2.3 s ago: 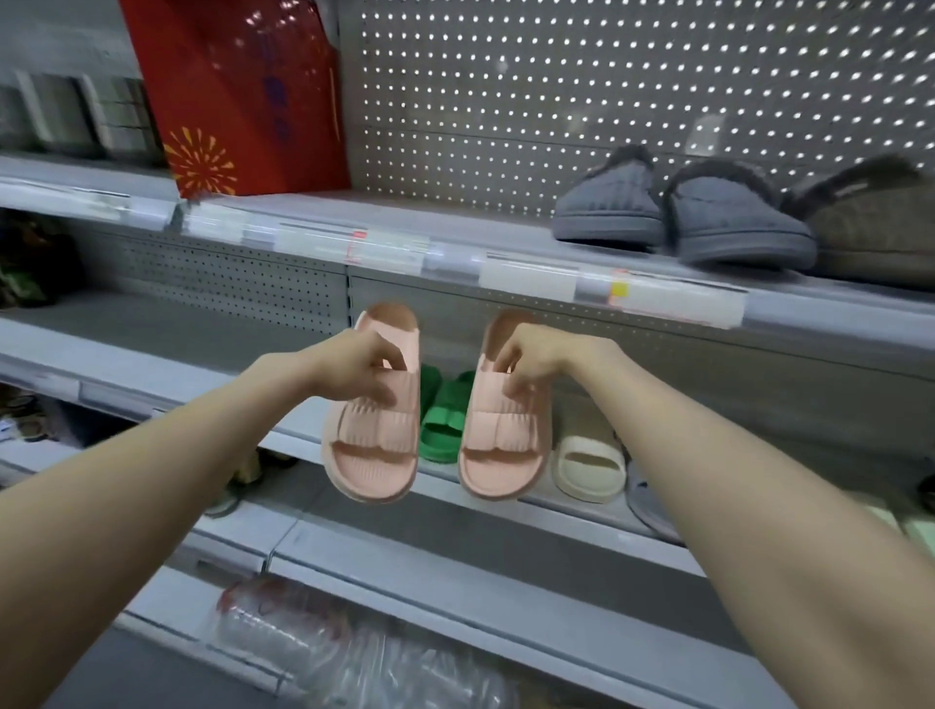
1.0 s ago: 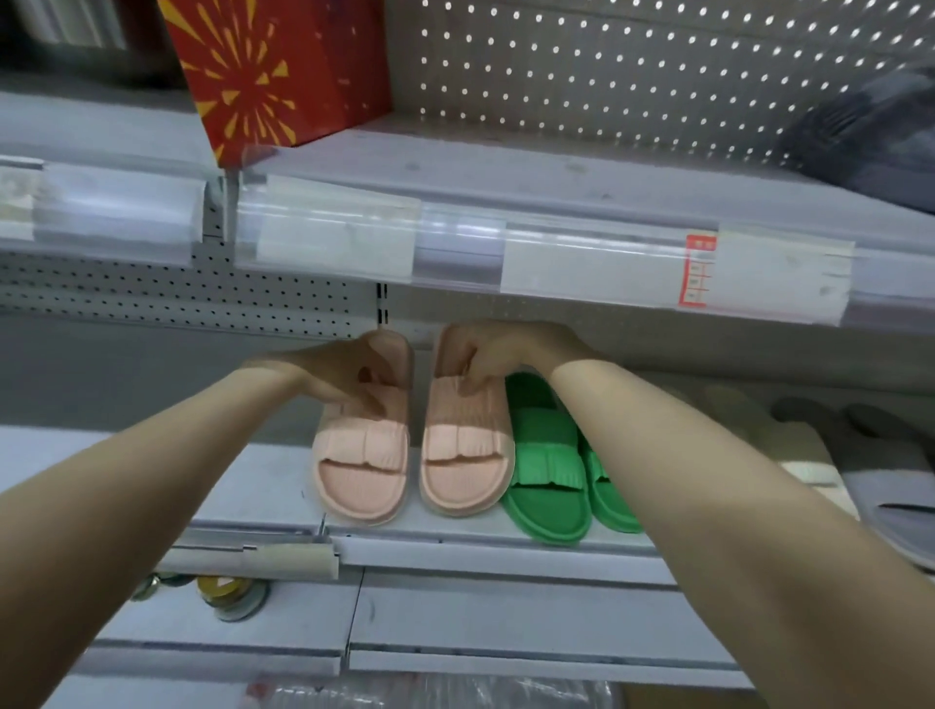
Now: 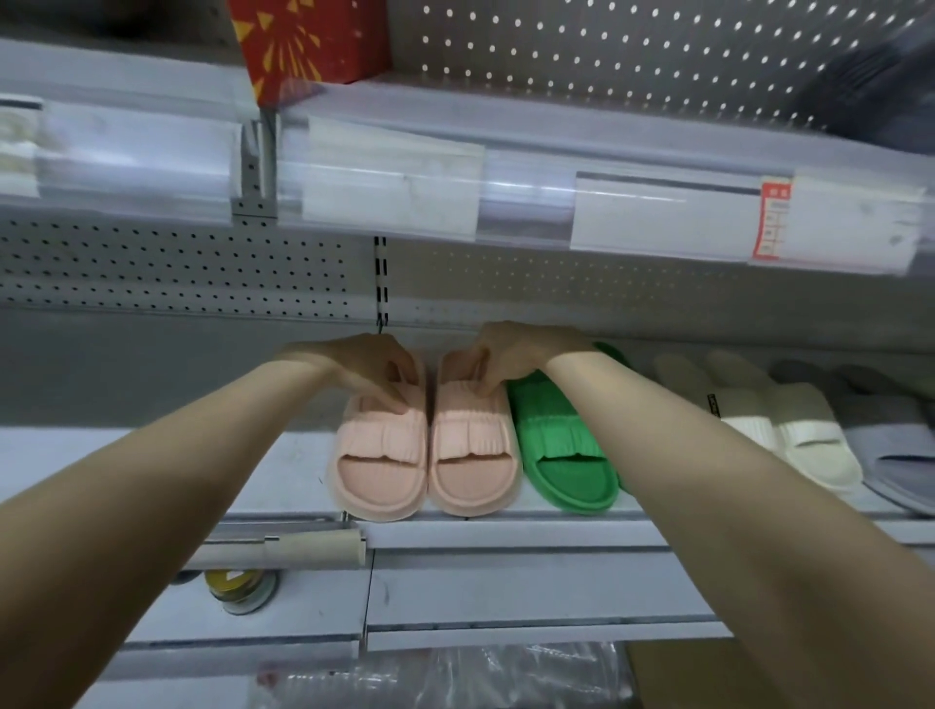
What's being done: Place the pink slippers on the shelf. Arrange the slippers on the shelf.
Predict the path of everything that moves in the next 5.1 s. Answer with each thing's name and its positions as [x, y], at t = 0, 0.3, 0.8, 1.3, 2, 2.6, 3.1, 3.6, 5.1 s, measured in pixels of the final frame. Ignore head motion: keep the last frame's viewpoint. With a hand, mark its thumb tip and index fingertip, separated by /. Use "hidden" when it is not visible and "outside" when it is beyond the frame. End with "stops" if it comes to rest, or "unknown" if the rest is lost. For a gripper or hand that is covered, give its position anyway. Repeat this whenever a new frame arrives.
gray ribbed plush slipper: [869, 96] [869, 96] [869, 96] [869, 96] [922, 109] [891, 116] [900, 113] [907, 111] outside
left hand: [410, 410]/[418, 385] [444, 387]/[444, 359] [671, 419]/[640, 367] outside outside outside outside outside outside
right hand: [478, 392]/[463, 375] [509, 381]/[494, 354] [777, 424]/[740, 373] outside outside outside outside outside outside

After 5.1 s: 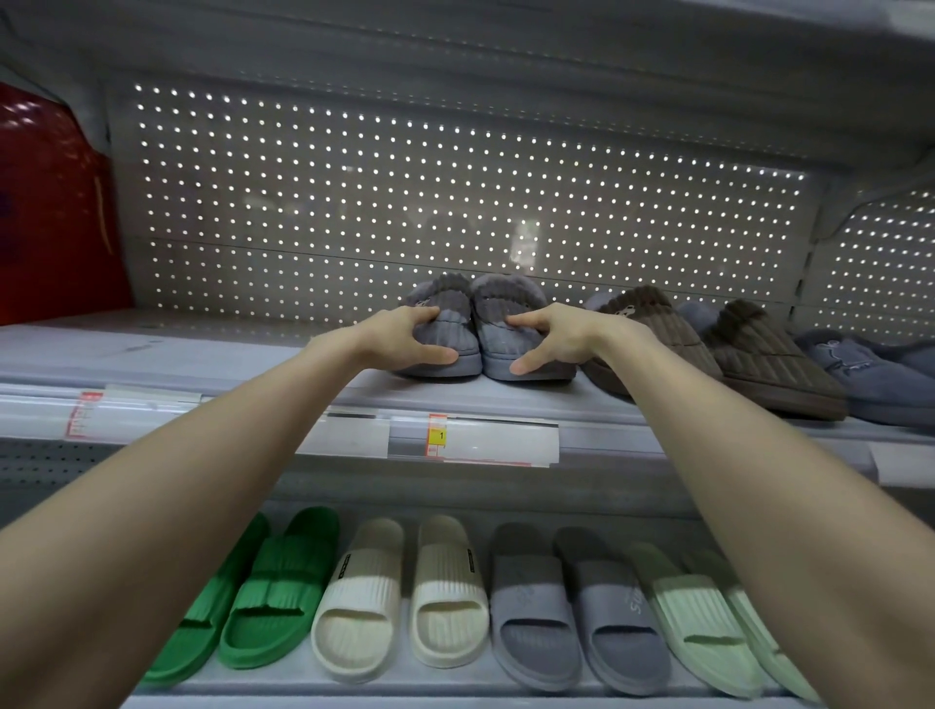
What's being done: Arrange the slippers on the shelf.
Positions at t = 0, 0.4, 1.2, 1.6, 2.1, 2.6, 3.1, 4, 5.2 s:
gray ribbed plush slipper: [441, 327] [442, 327] [444, 328] [445, 326] [581, 346] stops
brown ribbed plush slipper: [650, 329] [650, 329] [650, 329] [650, 329] [650, 329] [650, 329] [650, 329] [665, 353] [642, 343]
brown ribbed plush slipper: [770, 363] [770, 363] [770, 363] [770, 363] [770, 363] [770, 363] [770, 363] [782, 367] [730, 355]
left hand: [455, 353]/[436, 304] [454, 353]/[444, 301] [450, 353]/[443, 302] [452, 354]/[443, 303] [467, 353]/[456, 313] [626, 359]/[605, 303] [714, 401]/[691, 347] [713, 386]/[682, 331] [683, 381]/[660, 325]
right hand: [508, 367]/[503, 314] [508, 369]/[504, 313] [508, 370]/[502, 314] [510, 371]/[502, 315] [557, 357]/[546, 321] [748, 365]/[711, 321] [850, 395]/[805, 345] [795, 403]/[740, 340] [749, 392]/[703, 335]

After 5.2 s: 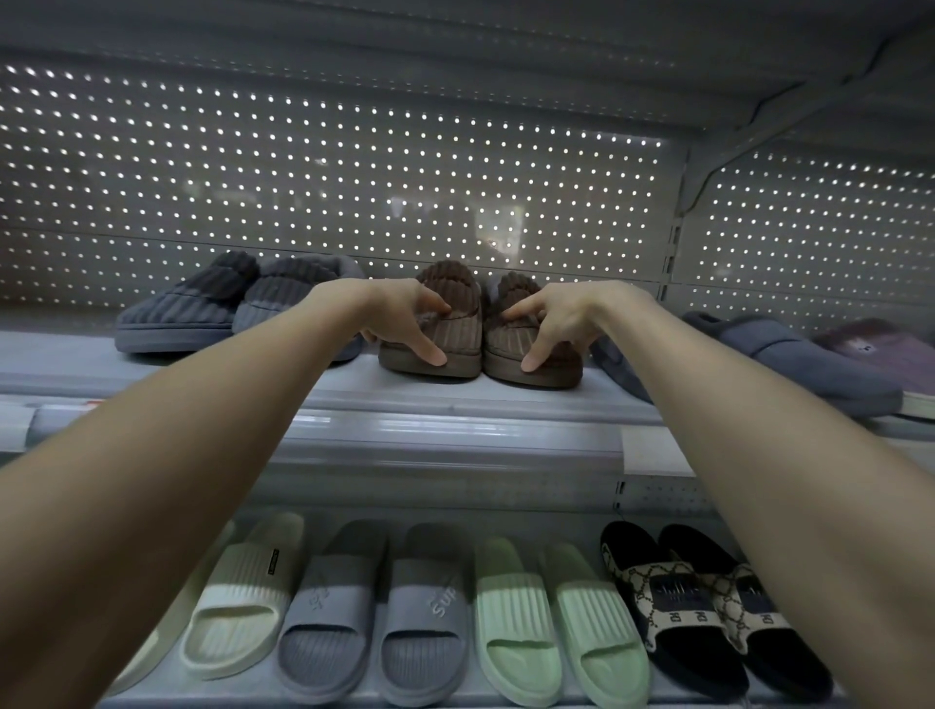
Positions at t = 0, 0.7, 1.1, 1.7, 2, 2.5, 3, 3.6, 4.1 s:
gray ribbed plush slipper: [187, 310] [187, 310] [187, 310] [187, 310] [187, 310] [187, 310] [111, 305] [116, 303] [120, 302]
gray ribbed plush slipper: [288, 297] [288, 297] [288, 297] [288, 297] [288, 297] [288, 297] [294, 310] [306, 310] [309, 310]
left hand: [446, 362]/[449, 302] [446, 362]/[447, 301] [445, 359]/[448, 300] [446, 358]/[446, 302] [444, 360]/[437, 316] [334, 341]/[335, 305] [191, 336]/[205, 282] [177, 340]/[203, 286] [177, 342]/[203, 291]
right hand: [520, 373]/[498, 313] [523, 367]/[506, 303] [523, 366]/[504, 305] [523, 366]/[503, 306] [525, 359]/[513, 303] [445, 346]/[441, 305] [268, 353]/[297, 300] [249, 351]/[272, 298] [243, 349]/[273, 298]

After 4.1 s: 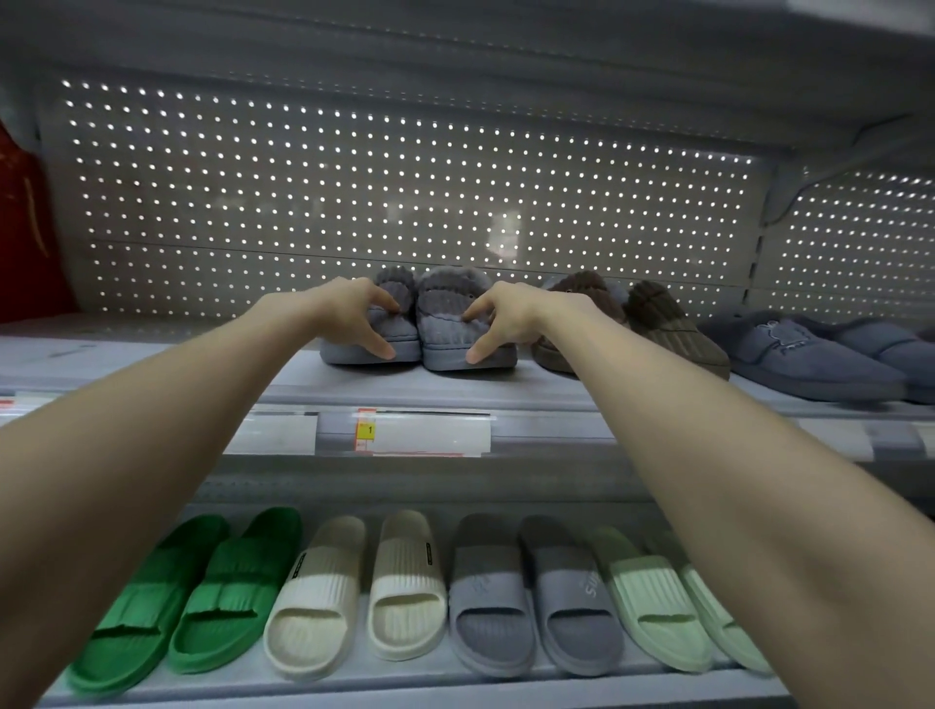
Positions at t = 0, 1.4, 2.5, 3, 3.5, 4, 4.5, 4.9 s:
gray ribbed plush slipper: [377, 320] [633, 327] hidden hidden hidden hidden hidden hidden
blue-gray suede slipper: [804, 358] [804, 358] [823, 359] [812, 356] [796, 353] [787, 351] stops
blue-gray suede slipper: [888, 351] [888, 351] [865, 356] [857, 354] [846, 350] stops
left hand: [394, 353]/[396, 306] [931, 384]/[869, 332] [873, 385]/[822, 344] [859, 377]/[812, 339] [839, 374]/[796, 336] [829, 372]/[792, 335] stops
right hand: [463, 359]/[462, 311] outside [919, 384]/[865, 334] [908, 384]/[852, 336] [885, 378]/[835, 332] [876, 376]/[829, 331] stops

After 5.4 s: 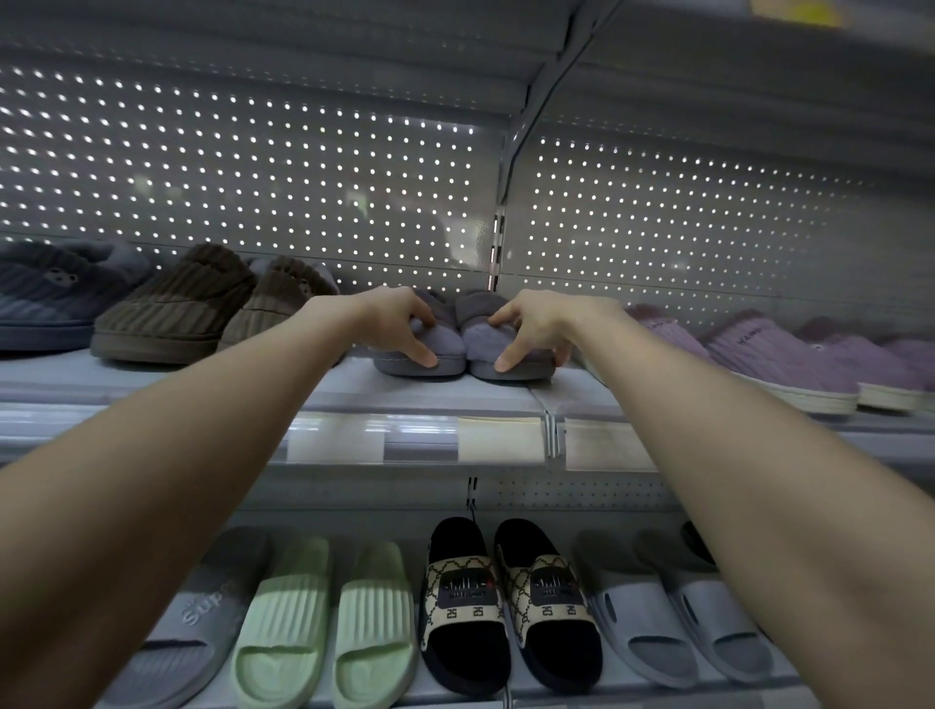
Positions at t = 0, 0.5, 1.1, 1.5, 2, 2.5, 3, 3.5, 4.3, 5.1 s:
blue-gray suede slipper: [505, 338] [530, 328] stops
purple slipper with white sole: [615, 372] [615, 372] [615, 372] [615, 372] [768, 370] [722, 361] [697, 355] [667, 348] [641, 345] [631, 345]
purple slipper with white sole: [777, 363] [777, 363] [777, 363] [777, 363] [757, 364] [734, 358] [705, 351] [691, 346] stops
left hand: [436, 362]/[434, 321] [475, 344]/[480, 309] [728, 376]/[707, 328] [742, 385]/[710, 336] [707, 388]/[689, 337] [681, 378]/[664, 331] [667, 374]/[653, 327] [649, 373]/[639, 325] [638, 369]/[627, 322] [640, 369]/[631, 330]
right hand: [497, 371]/[489, 317] [592, 348]/[571, 305] [834, 365]/[786, 326] [843, 385]/[787, 334] [793, 398]/[738, 342] [751, 392]/[708, 330] [727, 383]/[685, 322] [704, 376]/[669, 319] [692, 374]/[661, 317] [696, 374]/[660, 317]

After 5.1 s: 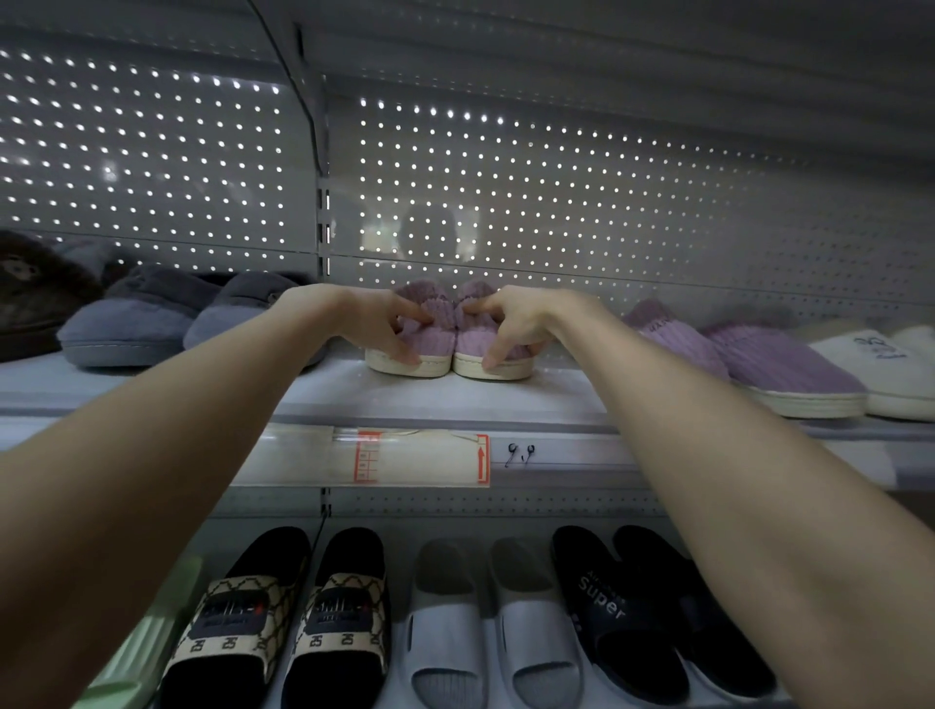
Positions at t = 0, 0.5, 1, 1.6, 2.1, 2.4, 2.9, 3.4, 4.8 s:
purple slipper with white sole: [676, 338] [676, 338] [676, 338] [676, 338] [676, 338] [676, 338] [676, 338] [828, 379] [721, 353]
purple slipper with white sole: [789, 371] [789, 371] [789, 371] [789, 371] [789, 371] [789, 371] [789, 371] [800, 373] [701, 349]
left hand: [418, 360]/[430, 315] [412, 364]/[421, 351] [406, 364]/[403, 356] [422, 346]/[421, 328] [510, 338]/[519, 296] [629, 362]/[626, 310] [730, 391]/[696, 333] [711, 387]/[693, 325] [648, 372]/[643, 317]
right hand: [483, 365]/[463, 300] [485, 365]/[464, 300] [487, 366]/[461, 304] [508, 342]/[494, 301] [619, 341]/[596, 298] [744, 356]/[714, 316] [832, 388]/[782, 341] [825, 405]/[760, 345] [702, 376]/[672, 324]

